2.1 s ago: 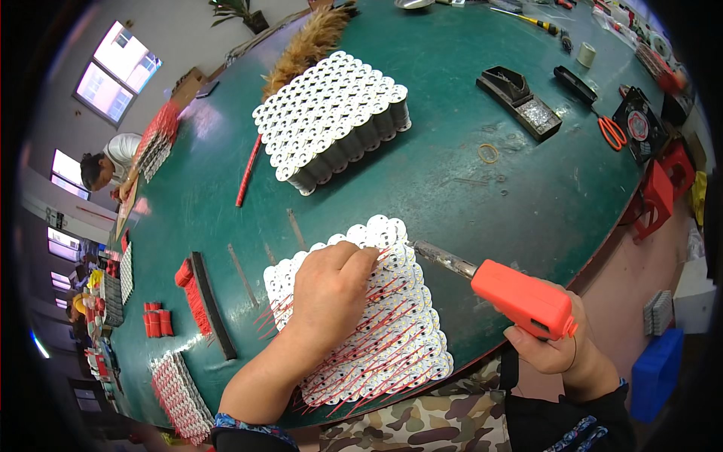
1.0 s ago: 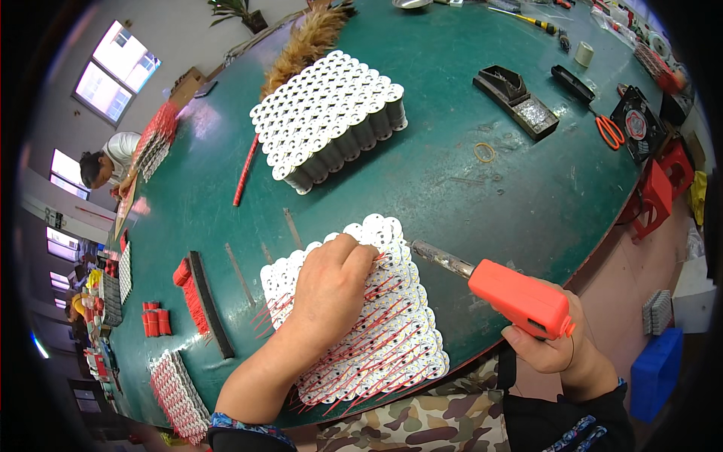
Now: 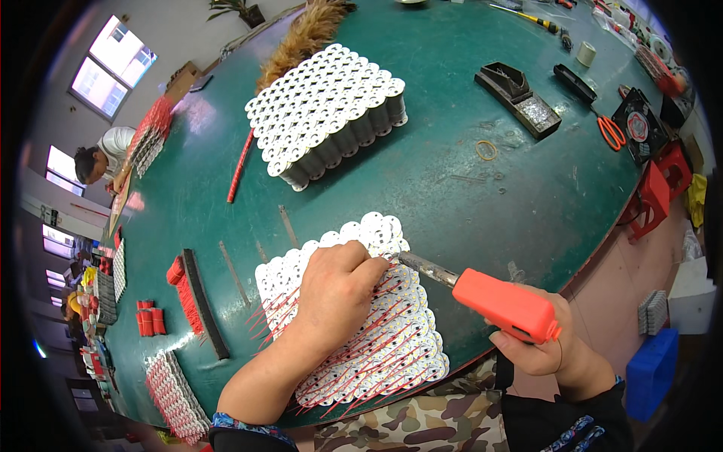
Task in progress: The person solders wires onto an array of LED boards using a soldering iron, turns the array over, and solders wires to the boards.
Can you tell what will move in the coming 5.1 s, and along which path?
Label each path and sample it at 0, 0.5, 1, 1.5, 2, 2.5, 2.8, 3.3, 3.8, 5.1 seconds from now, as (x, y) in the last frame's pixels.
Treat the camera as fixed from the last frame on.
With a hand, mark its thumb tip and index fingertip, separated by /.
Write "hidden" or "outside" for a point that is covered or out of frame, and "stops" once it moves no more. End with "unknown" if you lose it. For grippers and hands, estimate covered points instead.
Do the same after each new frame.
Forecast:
orange soldering gun: (494, 301) (492, 306) (505, 302) (505, 300) (400, 289) (326, 291) (328, 293) (329, 295) (326, 299) (337, 298)
few thin red wires: (390, 262) (391, 263) (392, 263) (332, 271) (261, 286) (269, 281) stops
left hand: (375, 274)/(382, 267) (375, 275)/(382, 268) (374, 275)/(383, 266) (319, 277)/(321, 272) (256, 296)/(253, 291) (263, 295)/(264, 289) stops
right hand: (492, 339)/(495, 289) (491, 343)/(493, 297) (501, 340)/(505, 294) (501, 342)/(505, 294) (402, 350)/(391, 305) (336, 338)/(321, 292) (340, 336)/(324, 287) (342, 338)/(324, 286) (340, 338)/(321, 289) (348, 341)/(330, 291)

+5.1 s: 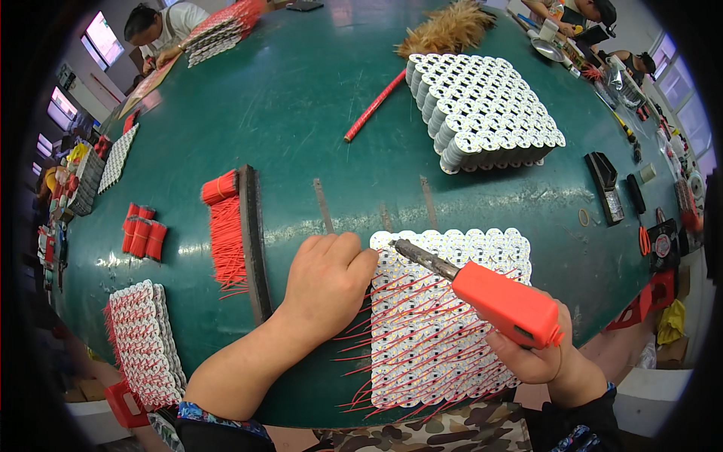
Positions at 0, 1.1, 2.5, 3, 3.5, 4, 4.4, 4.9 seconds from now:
orange soldering gun: (495, 298) (490, 304) (480, 314) (498, 307) (536, 303) (542, 322) (546, 332) (554, 330)
left hand: (361, 266)/(368, 260) (370, 275)/(378, 265) (372, 275)/(381, 264) (370, 273)/(378, 263) (229, 243)/(232, 231) (223, 246)/(225, 242) (224, 246)/(227, 233) (216, 242)/(218, 235)
right hand: (486, 341)/(495, 290) (485, 344)/(493, 294) (480, 356)/(484, 302) (492, 345)/(501, 297) (532, 352)/(529, 312) (537, 365)/(536, 326) (530, 370)/(542, 339) (541, 369)/(549, 336)

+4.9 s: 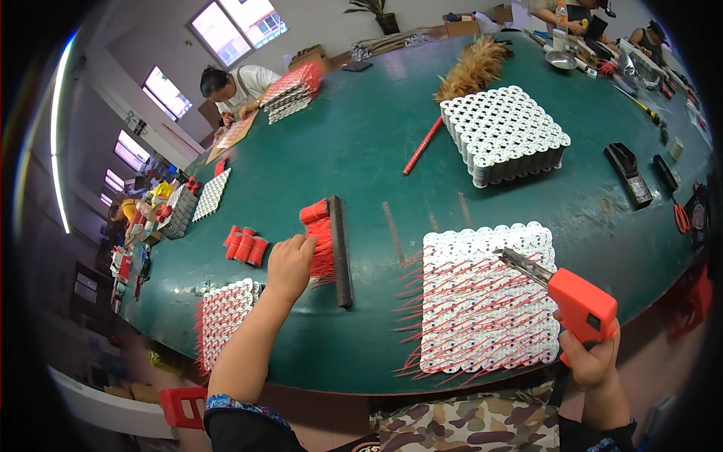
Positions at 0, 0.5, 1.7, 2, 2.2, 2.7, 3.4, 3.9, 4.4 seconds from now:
orange soldering gun: (573, 298) (572, 298) (571, 302) (572, 300) (567, 295) (539, 266) (527, 269) (527, 270) (521, 273)
small bunch of red wires: (315, 243) (326, 247) (353, 227) (370, 227) (394, 230) (441, 251) (444, 253) stops
left hand: (309, 252)/(312, 246) (315, 255)/(316, 252) (337, 235)/(336, 235) (353, 237)/(351, 235) (379, 237)/(383, 234) (426, 260)/(434, 249) (431, 264)/(437, 254) stops
right hand: (565, 337)/(569, 305) (565, 339)/(568, 305) (560, 341)/(570, 311) (561, 339)/(571, 304) (558, 335)/(567, 295) (539, 310)/(536, 274) (528, 305)/(521, 274) (527, 306)/(524, 273) (521, 307)/(522, 264)

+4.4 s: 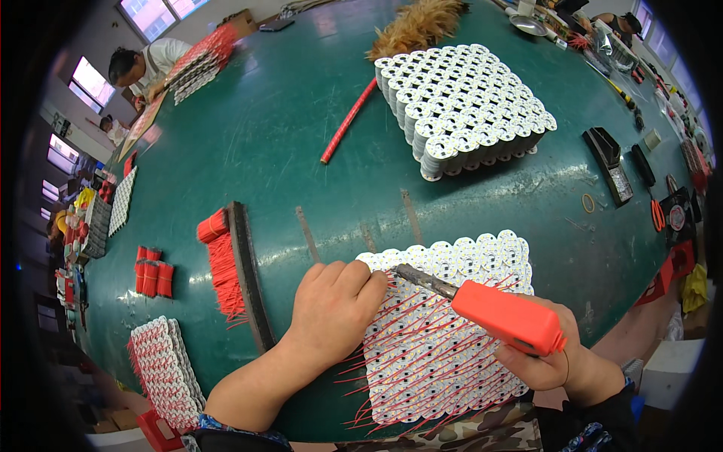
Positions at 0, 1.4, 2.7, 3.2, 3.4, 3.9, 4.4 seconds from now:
orange soldering gun: (495, 312) (511, 317) (500, 327) stops
right hand: (494, 353)/(498, 302) (507, 358)/(514, 306) (499, 368)/(499, 319) (501, 363)/(508, 314) (499, 362)/(506, 312) (495, 364)/(503, 316) (500, 366)/(504, 318)

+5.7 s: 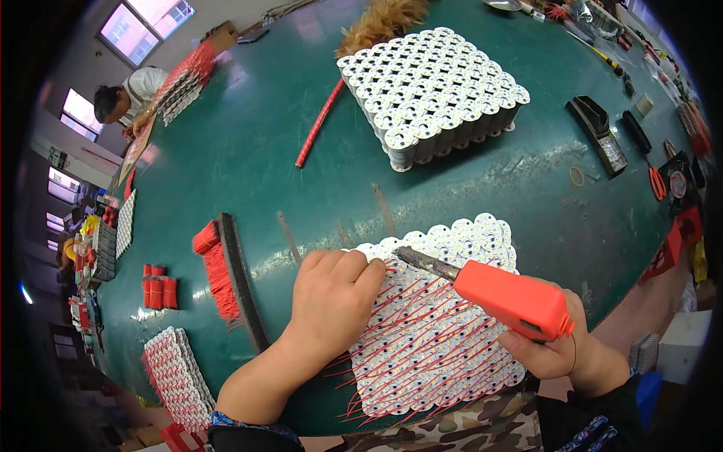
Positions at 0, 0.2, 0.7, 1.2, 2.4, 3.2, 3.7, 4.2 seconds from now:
orange soldering gun: (498, 295) (493, 296) (488, 305) (496, 301) (500, 309) (499, 313) (521, 304) (530, 294)
small bunch of red wires: (387, 268) (388, 268) (389, 268) (389, 268) (397, 276) (395, 275) (393, 273) (403, 261)
left hand: (371, 280)/(379, 269) (374, 278)/(379, 270) (373, 279)/(379, 268) (373, 283)/(376, 271) (379, 288)/(387, 274) (378, 285)/(386, 273) (376, 283)/(385, 272) (387, 270)/(393, 262)
right hand: (497, 338)/(504, 284) (495, 339)/(497, 286) (491, 348)/(491, 292) (496, 348)/(498, 291) (500, 351)/(503, 299) (501, 351)/(503, 303) (517, 346)/(525, 293) (524, 340)/(535, 284)

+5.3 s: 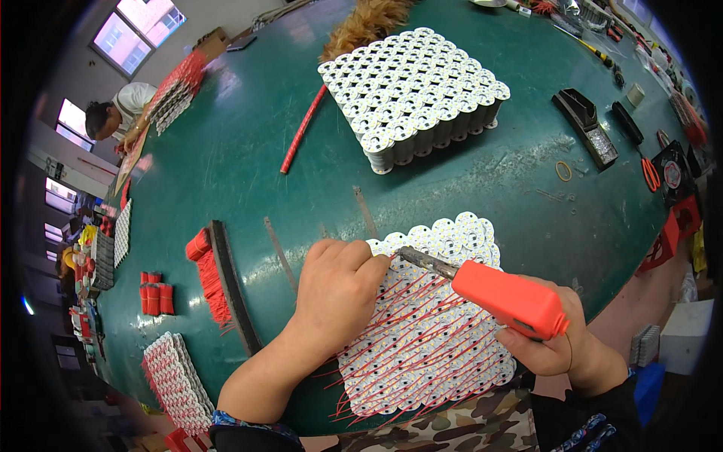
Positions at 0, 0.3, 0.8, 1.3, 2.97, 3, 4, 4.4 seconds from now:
orange soldering gun: (496, 294) (493, 299) (505, 296) (514, 297) (521, 303) (523, 303) (541, 300) (547, 313)
small bunch of red wires: (391, 260) (392, 260) (392, 259) (390, 260) (405, 264) (405, 264) hidden hidden
left hand: (373, 272)/(385, 262) (373, 273)/(385, 263) (371, 274)/(385, 263) (377, 273)/(384, 265) (387, 278)/(395, 267) (388, 278)/(395, 267) (216, 290)/(215, 284) (217, 292)/(218, 282)
right hand: (497, 337)/(501, 284) (497, 339)/(497, 290) (503, 340)/(505, 288) (511, 339)/(519, 286) (512, 345)/(516, 295) (515, 345)/(520, 294) (542, 349)/(542, 303) (545, 360)/(544, 316)

